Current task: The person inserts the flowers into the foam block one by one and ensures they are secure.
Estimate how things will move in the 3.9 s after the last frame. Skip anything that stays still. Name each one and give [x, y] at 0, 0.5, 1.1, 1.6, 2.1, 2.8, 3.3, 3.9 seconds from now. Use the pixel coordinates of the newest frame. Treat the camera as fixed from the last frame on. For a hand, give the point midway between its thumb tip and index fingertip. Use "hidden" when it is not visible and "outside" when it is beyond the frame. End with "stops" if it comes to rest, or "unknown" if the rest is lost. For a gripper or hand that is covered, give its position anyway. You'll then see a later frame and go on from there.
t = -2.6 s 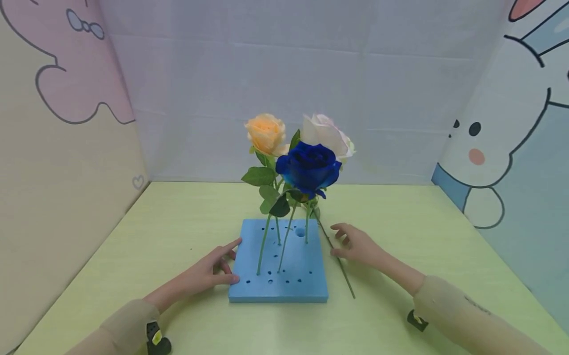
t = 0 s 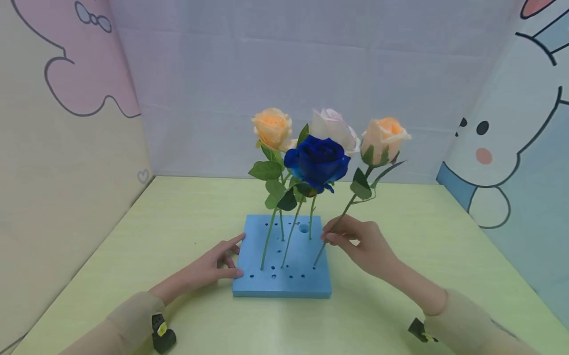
peach rose with dark green stem: [357, 193] [344, 200] [339, 202] [335, 206] [334, 206] [331, 209] stops
right hand: [327, 238] [321, 242] [319, 242] [318, 250] [318, 251] [314, 252] stops

